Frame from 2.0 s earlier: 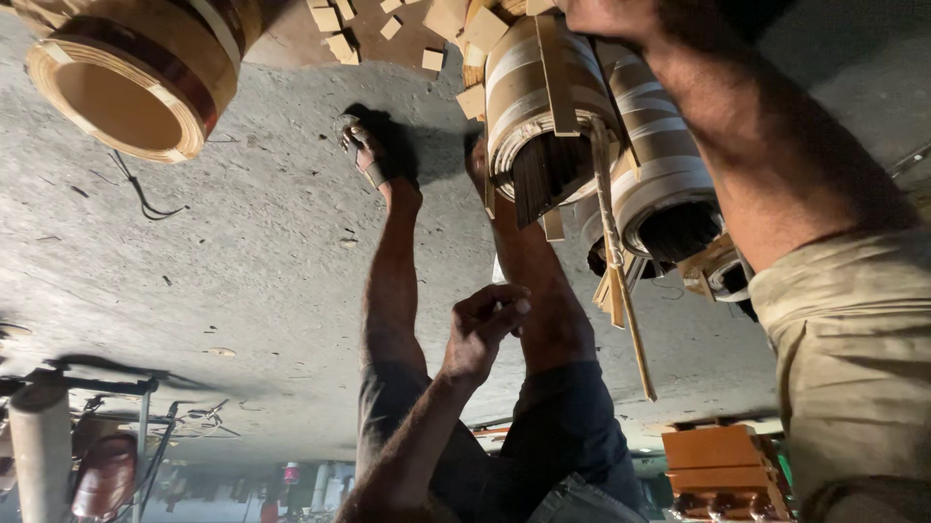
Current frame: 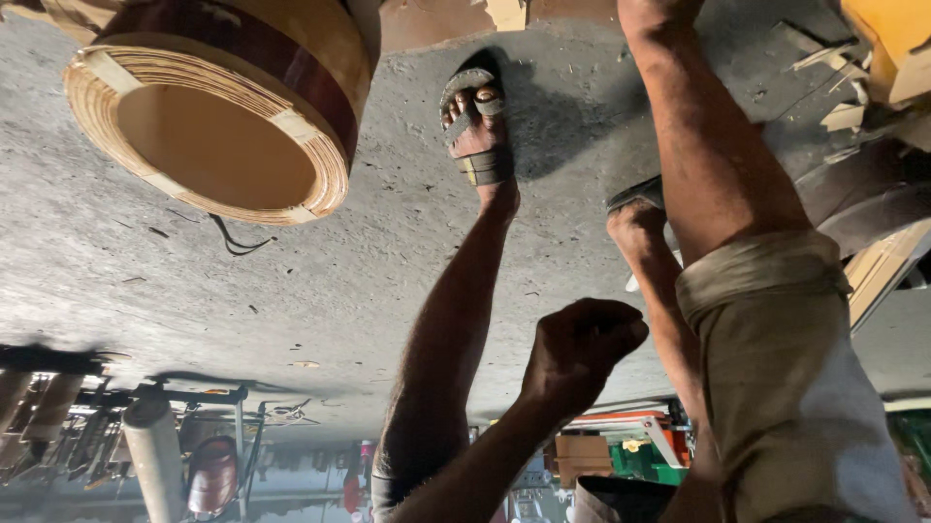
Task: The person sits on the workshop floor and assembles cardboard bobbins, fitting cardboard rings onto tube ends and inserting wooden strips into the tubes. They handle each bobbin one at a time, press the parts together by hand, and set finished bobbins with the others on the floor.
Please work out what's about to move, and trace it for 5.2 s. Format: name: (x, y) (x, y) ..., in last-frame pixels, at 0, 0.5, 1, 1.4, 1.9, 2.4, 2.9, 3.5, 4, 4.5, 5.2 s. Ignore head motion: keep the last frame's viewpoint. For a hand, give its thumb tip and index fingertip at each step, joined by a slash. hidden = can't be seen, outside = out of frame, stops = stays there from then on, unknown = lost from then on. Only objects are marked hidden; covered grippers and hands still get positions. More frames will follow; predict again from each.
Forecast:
few small cardboard spacer squares: hidden (559, 262) (633, 271) (629, 259) (620, 41) (597, 321) (591, 250) (580, 116) (583, 227) (585, 307) hidden
left hand: (638, 331)/(632, 321) (565, 267)/(537, 224) (614, 254)/(618, 247) (620, 244)/(610, 219) (572, 260)/(566, 229) (514, 32)/outside (590, 225)/(593, 219) (384, 224)/(301, 205) (339, 163)/(300, 133) (360, 140)/(274, 105) (371, 169)/(277, 135)

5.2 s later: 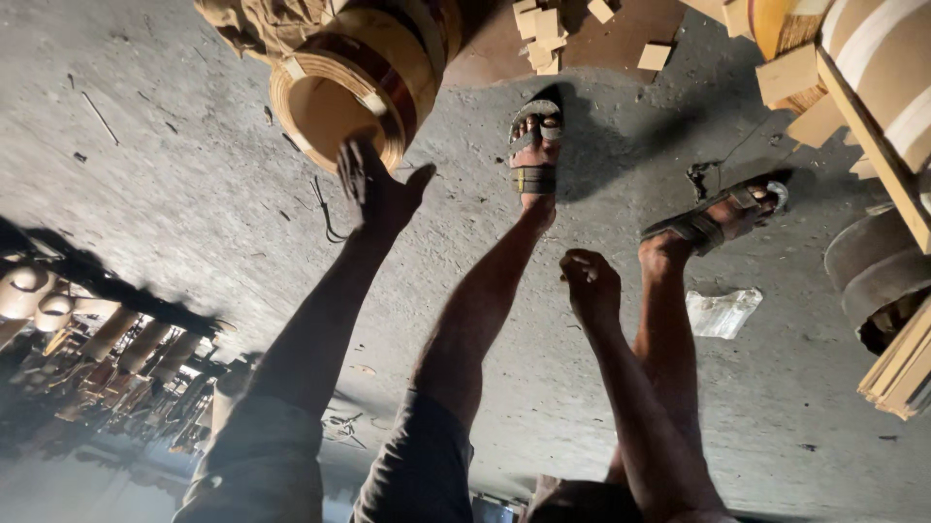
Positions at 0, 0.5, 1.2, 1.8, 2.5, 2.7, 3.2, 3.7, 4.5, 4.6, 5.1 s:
tan cardboard bobbin with maroon band: (354, 94) (342, 178) (350, 163) (353, 102) stops
flat cardboard ring: hidden (392, 55) (549, 187) (619, 311) (763, 445) (710, 410) (696, 434) (648, 470) (636, 328) (636, 315) (833, 371)
left hand: (430, 162)/(372, 128) (382, 246)/(347, 222) (415, 213)/(388, 220) (465, 248)/(497, 229) (584, 384)/(599, 370) (556, 356)/(567, 344) (479, 295)/(558, 321) (633, 333)/(645, 269) (508, 377)/(492, 348) (523, 391)/(508, 364) (643, 499)/(661, 413)
right hand: (558, 247)/(562, 240) (418, 62)/(457, 32) (592, 229)/(595, 221) (662, 380)/(653, 365) outside/(819, 482) outside/(769, 472) (767, 496)/(755, 432) (799, 510)/(763, 437) (614, 452)/(617, 391) (653, 431)/(656, 381) (827, 463)/(799, 416)

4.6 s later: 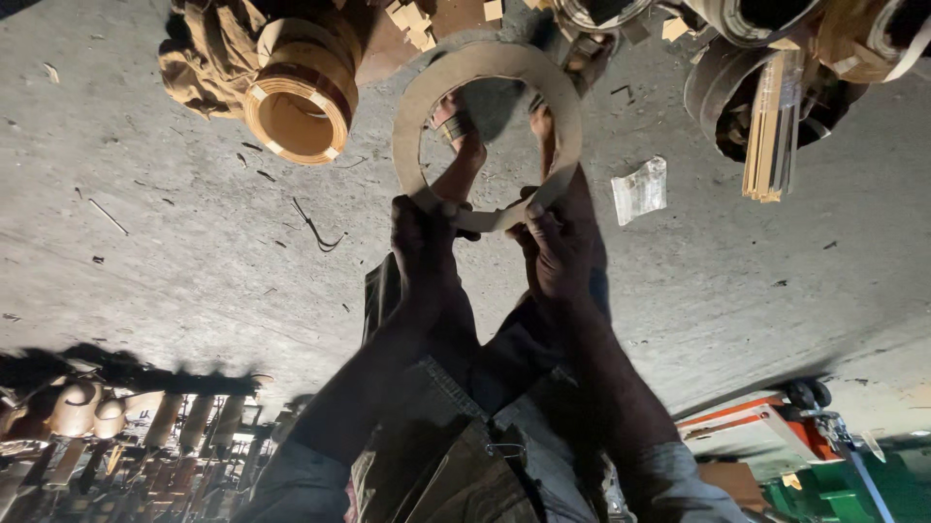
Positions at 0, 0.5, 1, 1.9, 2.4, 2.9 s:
flat cardboard ring: (487, 137) (567, 115) (556, 129) (697, 41) outside outside
left hand: (449, 207)/(441, 204) (508, 211)/(512, 176) (496, 135)/(489, 138) (556, 128)/(543, 99) outside/(517, 3) (534, 29)/(522, 32)
right hand: (537, 211)/(535, 189) (629, 185)/(613, 171) (675, 143)/(644, 129) (831, 97)/(831, 80) outside outside/(645, 20)

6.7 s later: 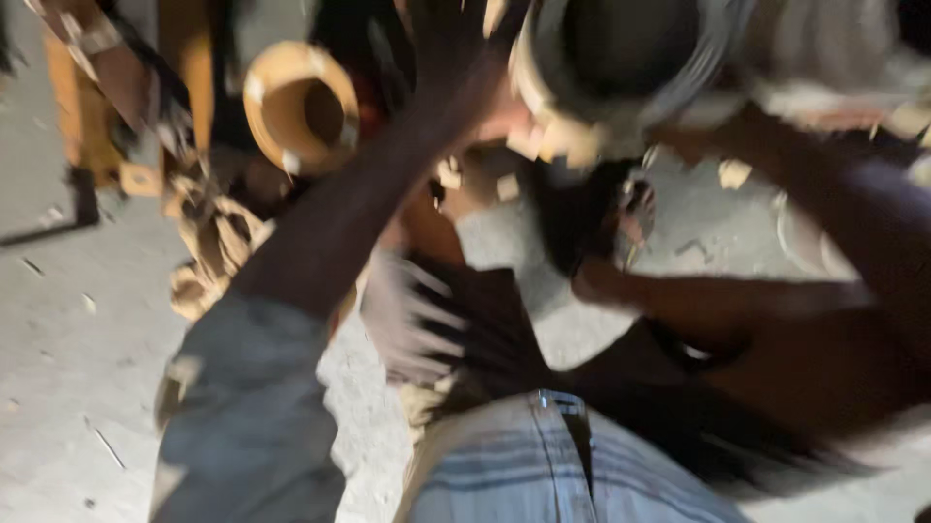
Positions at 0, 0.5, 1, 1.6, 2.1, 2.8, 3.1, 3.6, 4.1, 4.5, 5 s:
flat cardboard ring: hidden (590, 94) (590, 94) (590, 94) (590, 94) (590, 94) (590, 94) (604, 65) (619, 79) (597, 96) (586, 105)
right hand: (633, 114)/(639, 93) (686, 174)/(694, 159) (617, 218)/(623, 203) (600, 318)/(600, 277) (659, 241)/(671, 225) (615, 266)/(631, 240) (608, 262)/(629, 238) (635, 100)/(682, 44) (636, 81)/outside (627, 87)/outside (855, 259)/(883, 232)

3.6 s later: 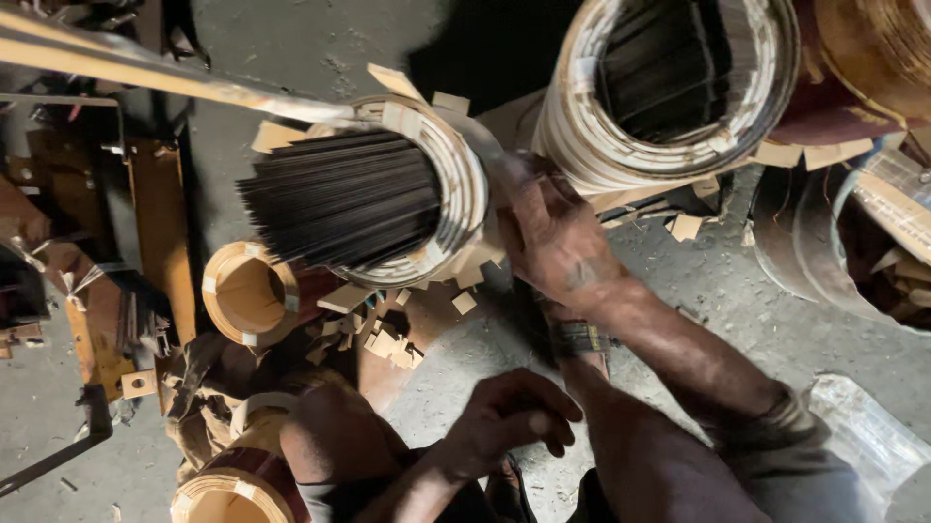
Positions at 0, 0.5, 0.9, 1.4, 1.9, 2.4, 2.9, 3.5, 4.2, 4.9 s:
flat cardboard ring: (473, 189) (481, 200) (477, 216) (450, 230) stops
left hand: (542, 418)/(559, 403) (562, 433)/(572, 414) (560, 420)/(569, 405) (561, 454)/(575, 449) (535, 476)/(554, 467) (520, 469)/(537, 435) (487, 478)/(502, 442) (454, 474)/(466, 437) (492, 465)/(499, 428) (512, 466)/(515, 430)
right hand: (514, 208)/(514, 159) (503, 195)/(505, 109) (503, 199)/(512, 108) (855, 286)/(868, 249) (799, 217)/(790, 203) (769, 245)/(756, 234) (762, 249)/(749, 238) (781, 266)/(766, 255) (797, 268)/(781, 257) (828, 277)/(810, 264)

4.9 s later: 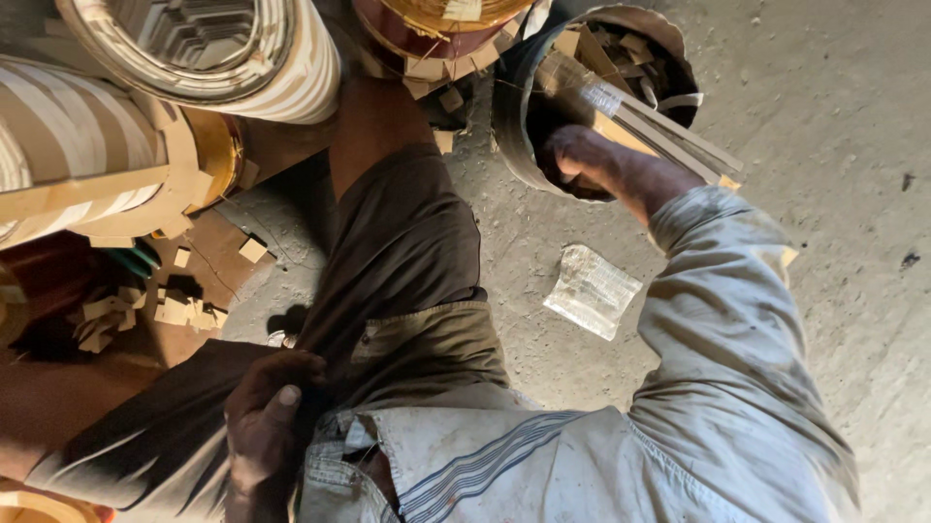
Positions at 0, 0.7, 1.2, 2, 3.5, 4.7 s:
handful of cardboard pieces: hidden (588, 141) (395, 307) (354, 301) (307, 323) (314, 351)
left hand: (295, 388)/(302, 357) (311, 369)/(328, 337) (326, 273)/(378, 246) (294, 285)/(317, 281) (284, 335)/(309, 286) (321, 369)/(322, 282)
right hand: (564, 170)/(554, 161) (585, 141)/(587, 124) (385, 320)/(391, 286) (358, 312)/(364, 269) (325, 329)/(320, 299) (333, 370)/(333, 352)

